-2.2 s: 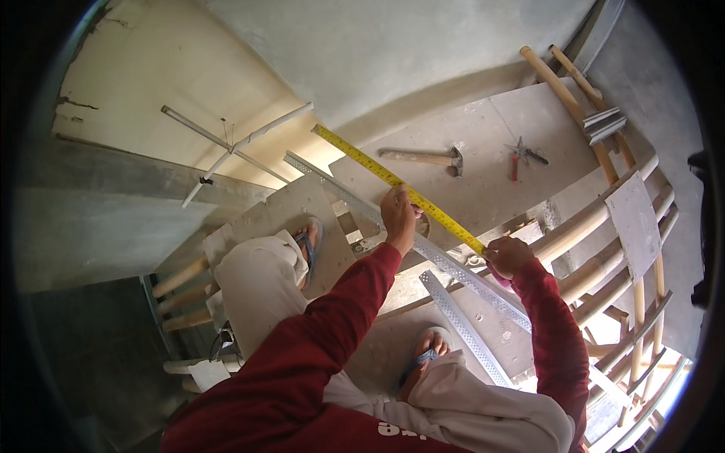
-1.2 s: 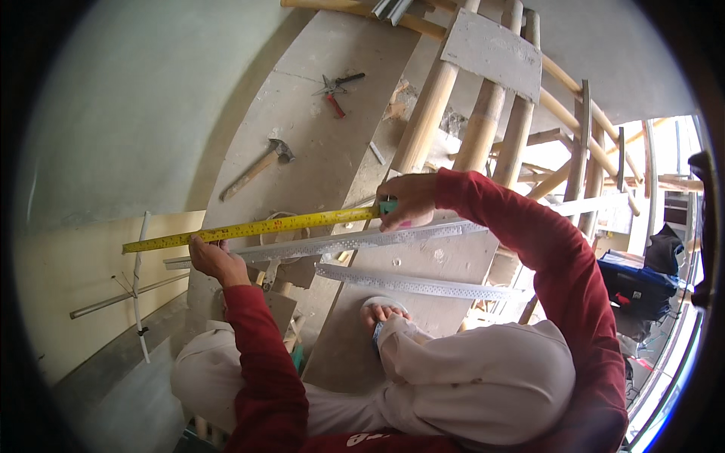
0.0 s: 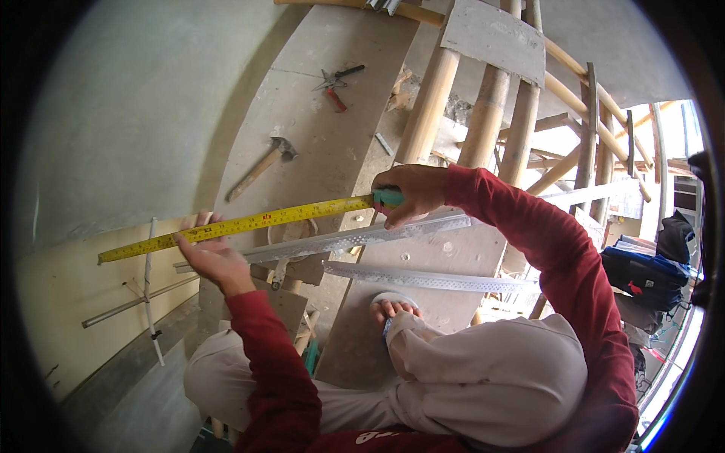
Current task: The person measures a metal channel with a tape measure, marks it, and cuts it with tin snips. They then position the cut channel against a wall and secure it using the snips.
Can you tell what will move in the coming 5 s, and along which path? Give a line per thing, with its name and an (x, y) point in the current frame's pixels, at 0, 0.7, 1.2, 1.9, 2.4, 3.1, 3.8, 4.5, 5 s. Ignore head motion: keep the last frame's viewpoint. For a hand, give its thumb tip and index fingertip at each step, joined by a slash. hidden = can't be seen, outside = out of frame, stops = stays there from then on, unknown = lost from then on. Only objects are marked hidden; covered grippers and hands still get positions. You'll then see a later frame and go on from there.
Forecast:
yellow tape measure: (278, 216) (293, 200) (326, 214) (334, 220) (332, 221) (333, 223) (393, 215) (379, 227) (370, 232)
long perforated metal channel: (357, 237) (357, 237) (357, 237) (365, 229) (365, 229) (363, 231) (416, 228) (406, 229) (398, 231)
left hand: (177, 233)/(191, 218) (221, 217)/(234, 215) (277, 224)/(297, 219) (306, 226)/(319, 226) (305, 228)/(317, 232) (305, 228)/(293, 239) (379, 234)/(362, 216) (352, 243)/(339, 237) (343, 249)/(329, 242)
right hand: (391, 228)/(386, 204) (404, 194)/(399, 176) (543, 188)/(546, 185) (538, 181)/(543, 184) (528, 184)/(536, 184) (531, 182)/(538, 180) (521, 190)/(528, 189) (509, 193)/(514, 187) (495, 191)/(501, 188)

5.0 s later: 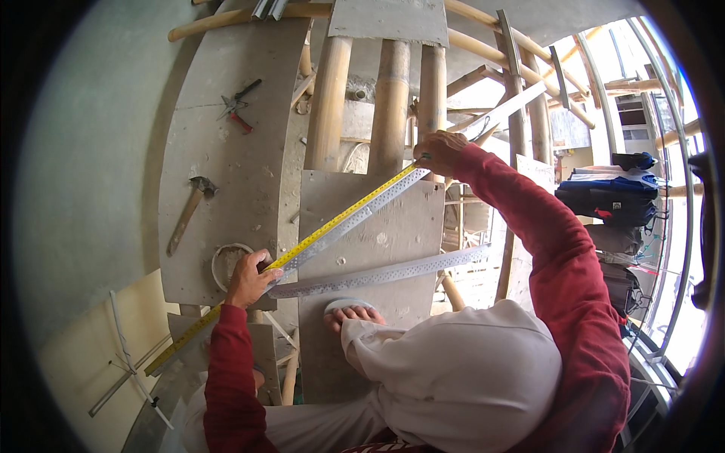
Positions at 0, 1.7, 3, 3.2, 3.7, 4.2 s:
yellow tape measure: (300, 247) (348, 186) (288, 205) (284, 204) (268, 211) (249, 219)
long perforated metal channel: (334, 234) (347, 203) (302, 206) (297, 206) (281, 213) (261, 221)
left hand: (281, 271)/(265, 268) (344, 194)/(330, 194) (261, 254)/(243, 256) (251, 261)/(235, 265) (233, 291)/(220, 298) (226, 299)/(215, 307)
right hand: (418, 166)/(424, 160) (383, 167)/(385, 159) (399, 84)/(399, 75) (392, 83)/(392, 73) (373, 74)/(376, 66) (339, 73)/(339, 65)

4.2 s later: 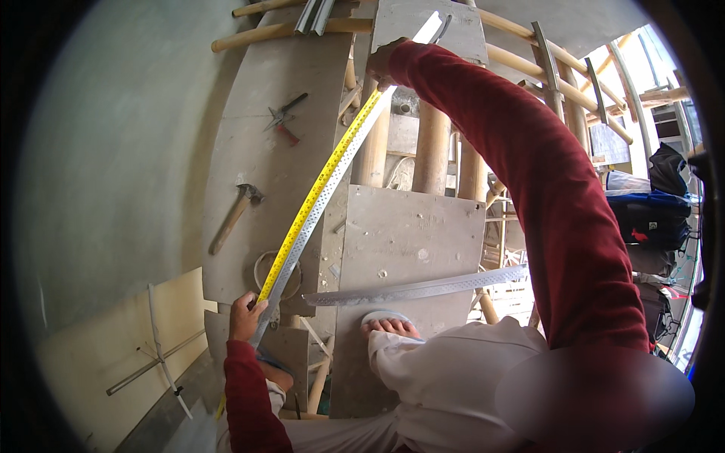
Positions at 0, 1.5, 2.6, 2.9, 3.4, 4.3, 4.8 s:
yellow tape measure: (294, 229) (281, 230) (271, 276) (281, 268) (285, 263) (280, 268) (276, 268)
long perforated metal channel: (306, 231) (292, 233) (281, 280) (287, 280) (292, 277) (287, 284) (286, 285)
left hand: (266, 302)/(254, 308) (254, 306)/(245, 311) (271, 293)/(261, 287) (276, 290)/(268, 284) (279, 289)/(269, 279) (270, 290)/(267, 287) (265, 289)/(263, 285)
right hand: (383, 91)/(383, 82) (365, 96)/(361, 92) (380, 86)/(385, 86) (388, 84)/(390, 79) (382, 81)/(380, 76) (374, 87)/(374, 83) (371, 88)/(370, 85)

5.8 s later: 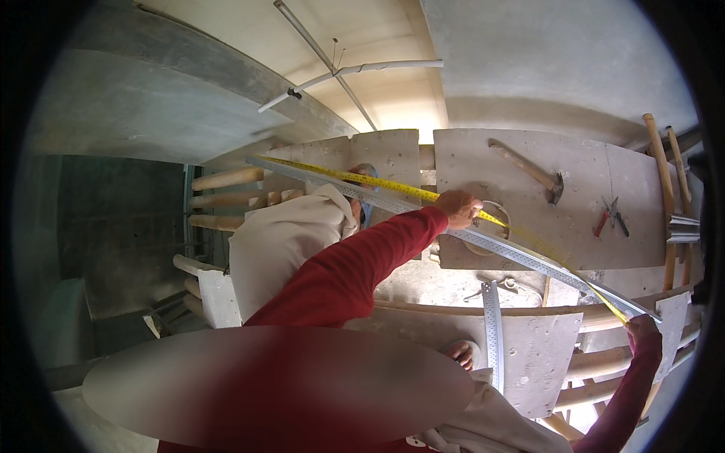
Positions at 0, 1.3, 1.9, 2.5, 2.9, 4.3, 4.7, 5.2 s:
left hand: (474, 212)/(476, 209) (471, 226)/(467, 223) (472, 220)/(469, 218) (473, 218)/(472, 215) (468, 221)/(467, 219) (468, 206)/(463, 205) (473, 218)/(469, 213) (473, 218)/(469, 215)
right hand: (629, 327)/(631, 330) (634, 323)/(636, 323) (639, 318)/(641, 318) (644, 308)/(644, 310) (634, 306)/(636, 303) stops

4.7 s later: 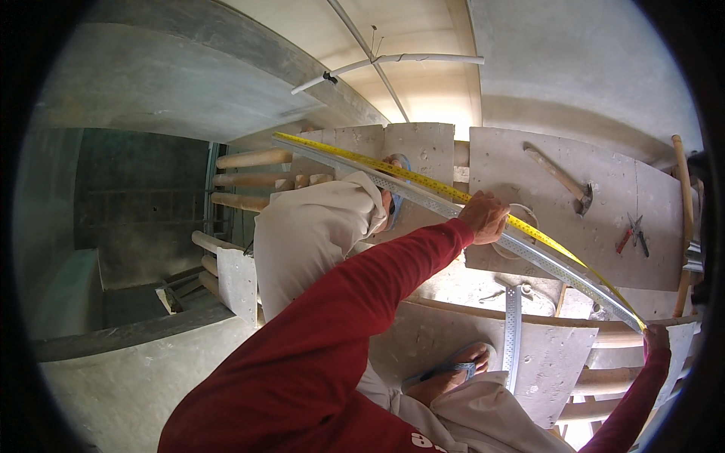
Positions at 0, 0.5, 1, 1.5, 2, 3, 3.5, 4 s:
yellow tape measure: (515, 221) (515, 223) (514, 224) (512, 225) (512, 225) (513, 231) (517, 235) (534, 247)
long perforated metal channel: (507, 241) (508, 242) (508, 242) (506, 241) (506, 240) (507, 244) (511, 246) (530, 256)
left hand: (504, 220)/(500, 215) (503, 220)/(500, 216) (502, 222)/(500, 217) (500, 220)/(497, 216) (500, 221)/(497, 217) (501, 226)/(497, 222) (495, 225)/(490, 224) (491, 221)/(486, 220)
right hand: (648, 333)/(650, 332) (648, 331)/(650, 330) (646, 332)/(647, 335) (643, 337)/(645, 333) (641, 335)/(643, 331) (644, 327)/(647, 326) (642, 322)/(644, 324) (635, 320)/(640, 317)

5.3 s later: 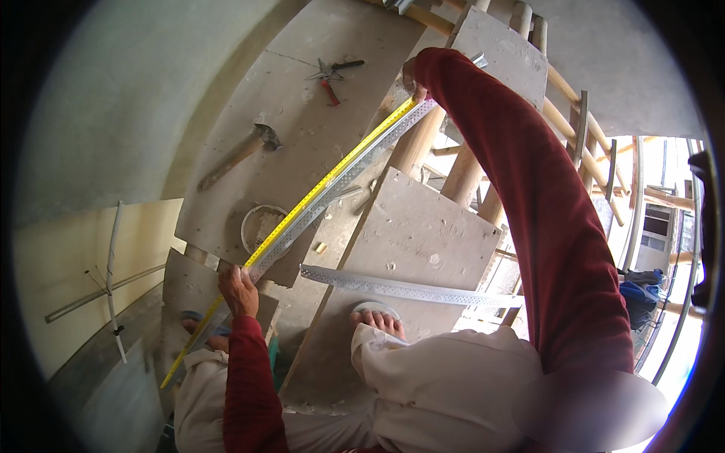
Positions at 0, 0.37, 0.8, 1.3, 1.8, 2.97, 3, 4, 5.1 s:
yellow tape measure: (300, 207) (296, 206) (280, 211) (275, 210) (274, 211) (259, 230) (258, 230) (271, 210) (272, 209)
long perforated metal channel: (312, 213) (308, 212) (291, 216) (289, 218) (288, 218) (271, 238) (271, 238) (286, 216) (282, 223)
left hand: (244, 271)/(239, 270) (236, 273)/(233, 273) (224, 281)/(222, 284) (221, 280)/(215, 278) (222, 279)/(216, 278) (465, 361)/(495, 345) (442, 348)/(471, 333) (359, 183)/(350, 184) (333, 164)/(308, 147)
right hand: (415, 102)/(416, 98) (409, 107)/(411, 102) (395, 110)/(392, 104) (390, 108)/(391, 102) (390, 108)/(390, 104) (394, 104)/(391, 100) (396, 104)/(393, 100) (381, 108)/(379, 103) (377, 113)/(375, 108)

